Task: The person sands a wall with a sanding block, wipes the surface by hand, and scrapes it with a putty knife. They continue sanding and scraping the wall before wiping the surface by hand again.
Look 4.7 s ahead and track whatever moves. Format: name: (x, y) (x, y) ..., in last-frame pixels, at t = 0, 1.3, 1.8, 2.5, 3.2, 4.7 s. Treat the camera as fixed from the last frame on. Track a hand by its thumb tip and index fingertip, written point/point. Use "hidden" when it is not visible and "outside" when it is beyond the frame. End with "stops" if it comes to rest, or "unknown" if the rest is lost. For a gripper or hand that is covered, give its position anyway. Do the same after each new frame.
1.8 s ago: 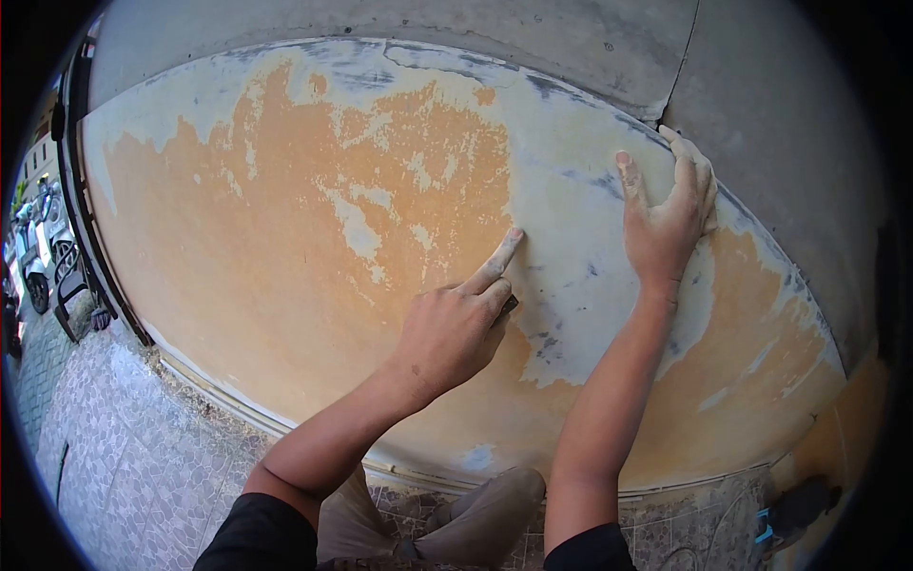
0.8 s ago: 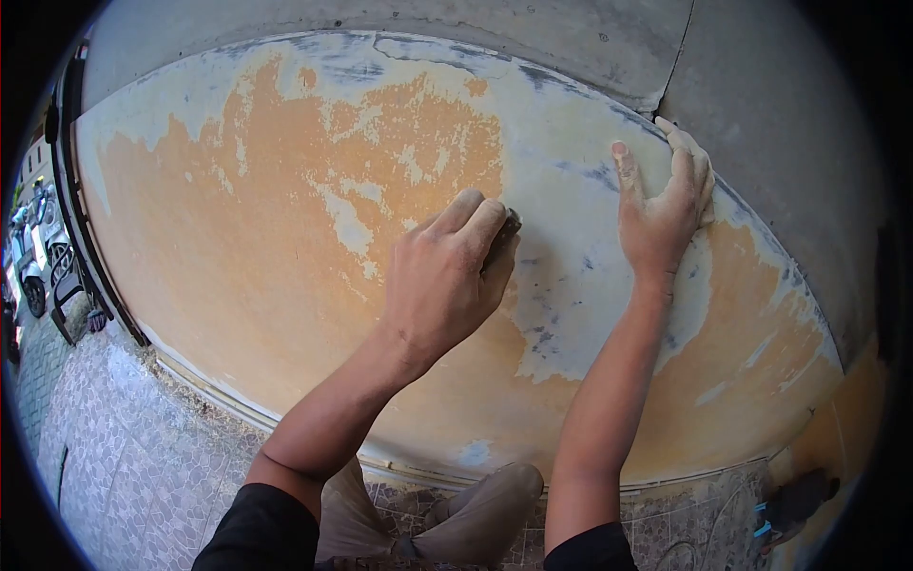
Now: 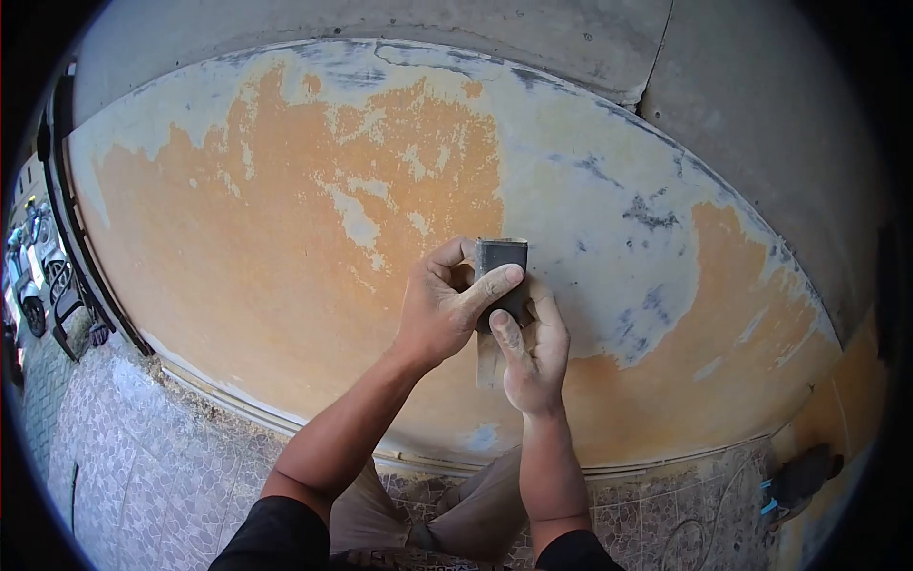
dark folded sandpaper block with putty knife: (501, 283) (514, 159) (514, 168) (501, 275) (508, 182) (517, 161)
left hand: (515, 268)/(502, 268) (467, 75)/(458, 40) (465, 78)/(451, 38) (461, 76)/(451, 42) (464, 78)/(450, 42) (449, 72)/(447, 45)
right hand: (501, 310)/(518, 260) (503, 188)/(514, 149) (500, 197)/(515, 156) (497, 275)/(514, 254) (498, 204)/(506, 167) (502, 190)/(516, 151)

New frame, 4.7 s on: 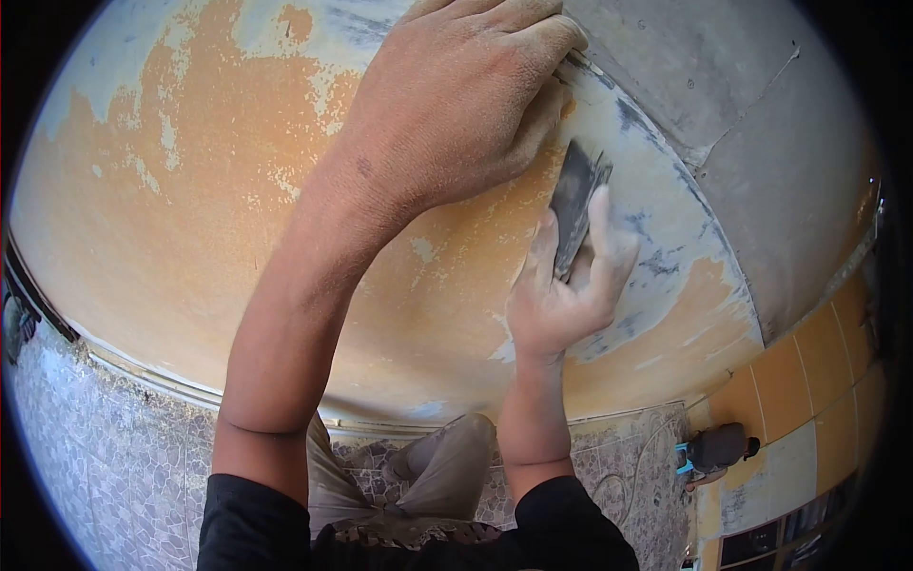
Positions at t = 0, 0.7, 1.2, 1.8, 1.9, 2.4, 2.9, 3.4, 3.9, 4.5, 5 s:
dark folded sandpaper block with putty knife: (576, 208) (537, 278) (539, 279) (497, 331) (497, 331) (490, 335) (507, 332) (503, 335) (502, 328) (505, 337) (520, 343)
left hand: (559, 82)/(564, 35) (547, 78)/(552, 45) (544, 72)/(553, 41) (550, 77)/(563, 37) (551, 76)/(562, 32) (551, 80)/(562, 33) (553, 78)/(564, 31) (551, 81)/(561, 34) (546, 81)/(558, 37) (553, 94)/(570, 42) (552, 230)/(583, 153)
right hand: (541, 230)/(586, 204) (511, 288)/(550, 273) (513, 287)/(550, 275) (489, 324)/(516, 317) (487, 321)/(515, 312) (481, 327)/(506, 320) (497, 322)/(525, 316) (494, 323)/(519, 318) (489, 320)/(515, 317) (493, 336)/(519, 329) (502, 349)/(535, 338)

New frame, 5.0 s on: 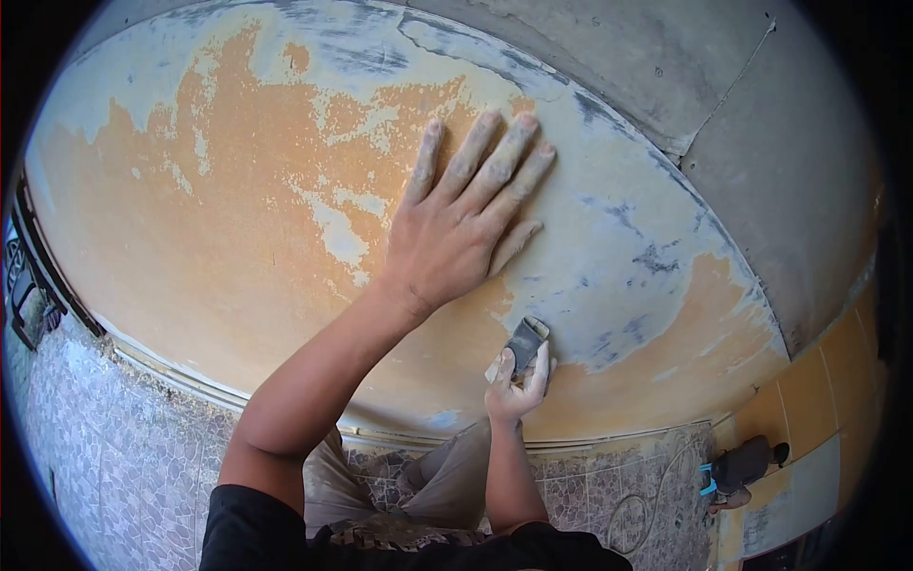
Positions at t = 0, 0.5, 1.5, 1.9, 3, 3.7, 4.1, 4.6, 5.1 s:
dark folded sandpaper block with putty knife: (525, 347) (576, 359) (572, 377) (564, 381) (560, 380) (555, 375) (555, 374) (545, 373) (542, 373)
left hand: (533, 224)/(549, 148) (473, 340)/(506, 307) (475, 179)/(458, 76) (466, 148)/(441, 47) (378, 225)/(352, 162) (421, 163)/(394, 83) (424, 189)/(405, 107) (456, 195)/(443, 104) (505, 211)/(524, 136)
right hand: (507, 352)/(539, 342) (563, 362)/(596, 354) (564, 380)/(594, 371) (557, 382)/(584, 371) (552, 382)/(581, 371) (546, 376)/(577, 365) (545, 377)/(575, 364) (534, 376)/(565, 364) (530, 376)/(562, 364)

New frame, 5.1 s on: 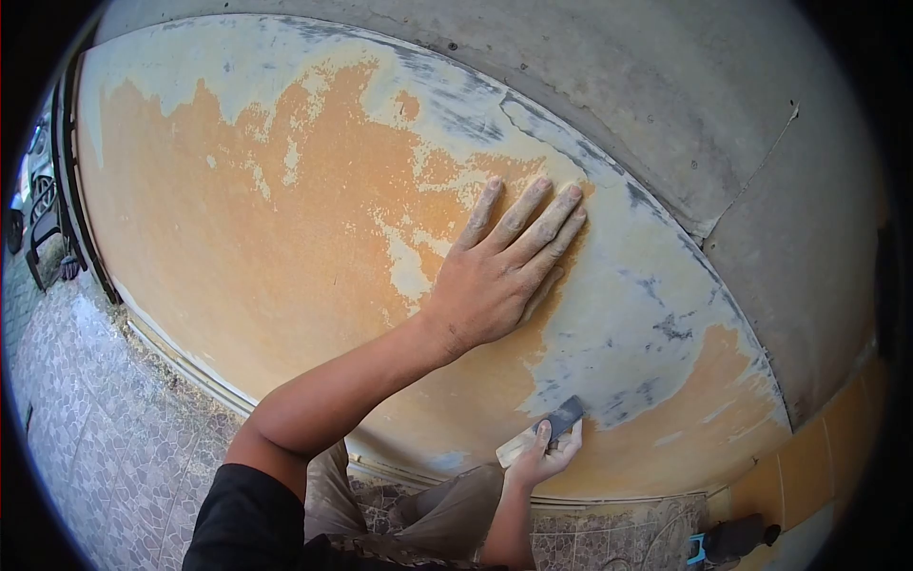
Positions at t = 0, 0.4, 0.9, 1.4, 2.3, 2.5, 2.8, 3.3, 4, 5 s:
dark folded sandpaper block with putty knife: (558, 423) (553, 428) (529, 315) (509, 208) (477, 219) (465, 147) (479, 186) (469, 134) (454, 213) (568, 385)
left hand: (556, 273)/(582, 213) (514, 229)/(539, 159) (454, 125)/(421, 34) (459, 124)/(420, 37) (389, 78)/(411, 36) (390, 81)/(414, 37) (389, 81)/(415, 38) (376, 86)/(416, 38) (389, 75)/(413, 41) (484, 253)/(463, 176)
right hand: (547, 424)/(577, 416) (542, 429)/(572, 419) (510, 329)/(550, 308) (498, 215)/(511, 167) (468, 224)/(477, 174) (461, 176)/(465, 115) (471, 202)/(477, 149) (464, 163)/(473, 104) (446, 225)/(465, 173) (557, 388)/(584, 377)

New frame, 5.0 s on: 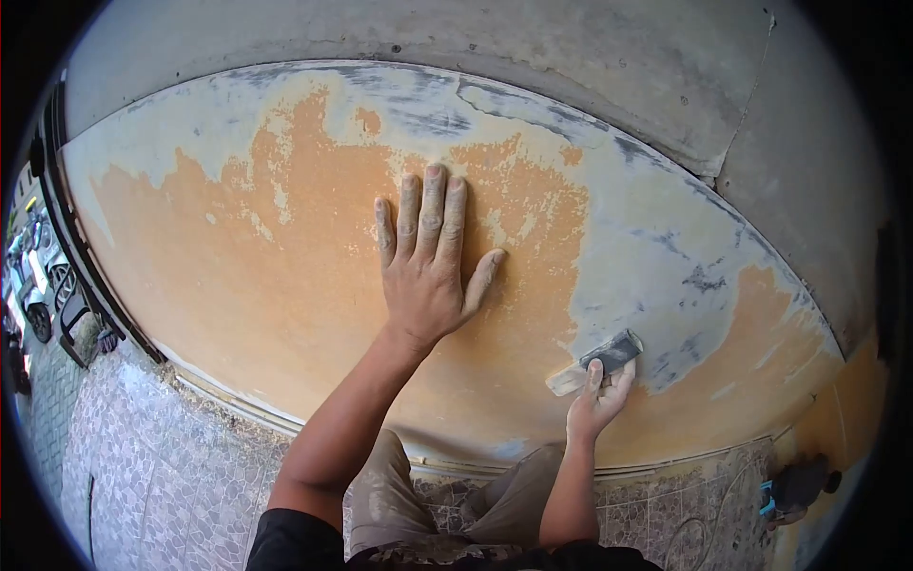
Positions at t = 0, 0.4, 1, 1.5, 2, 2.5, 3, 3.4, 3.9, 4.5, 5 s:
dark folded sandpaper block with putty knife: (608, 357) (605, 364) (604, 364) (604, 365) (603, 365) (604, 366) (604, 366) (564, 391) (437, 482) hidden hidden
left hand: (487, 245)/(444, 174) (380, 172)/(299, 114) (421, 171)/(355, 98) (357, 142)/(283, 89) unknown
right hand: (597, 362)/(623, 345) (595, 371)/(622, 352) (596, 371)/(624, 352) (596, 372)/(622, 352) (595, 373)/(623, 353) (597, 372)/(624, 353) (595, 373)/(623, 354) (546, 397)/(570, 385) (429, 492)/(442, 482) (400, 478)/(415, 488) (379, 466)/(395, 477)

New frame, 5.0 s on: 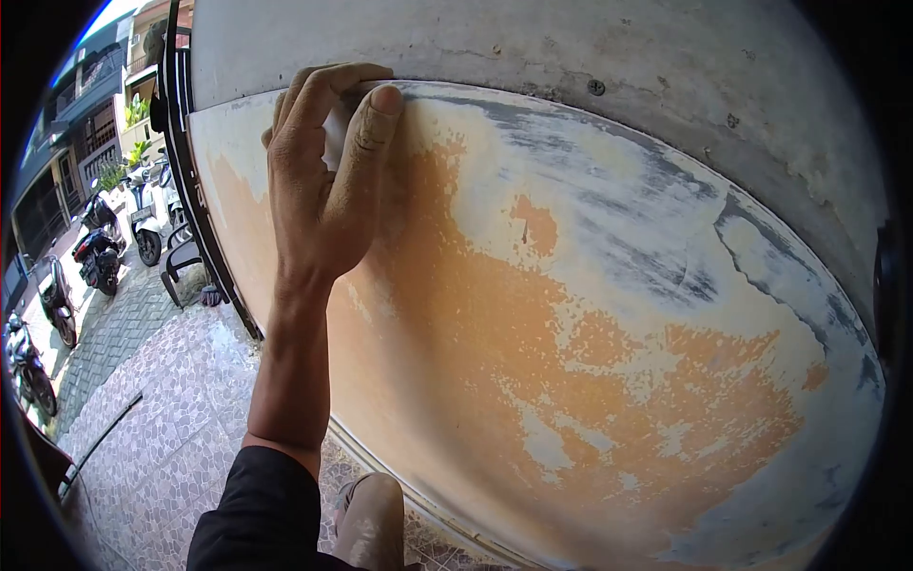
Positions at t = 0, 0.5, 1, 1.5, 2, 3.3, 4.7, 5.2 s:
dark folded sandpaper block with putty knife: hidden hidden hidden (431, 543) (419, 525) (423, 526) (428, 531) hidden
left hand: (393, 96)/(385, 79) (380, 120)/(381, 77) (388, 134)/(372, 81) (389, 150)/(369, 77) (439, 167)/(375, 79) (563, 385)/(546, 236) (621, 544)/(672, 507) (677, 517)/(728, 487)
right hand: (426, 534)/(436, 547) (377, 500)/(382, 516) (372, 537)/(382, 552) (421, 531)/(428, 532) (408, 518)/(421, 517) (413, 521)/(415, 517) (421, 525)/(425, 516) (428, 536)/(433, 529)

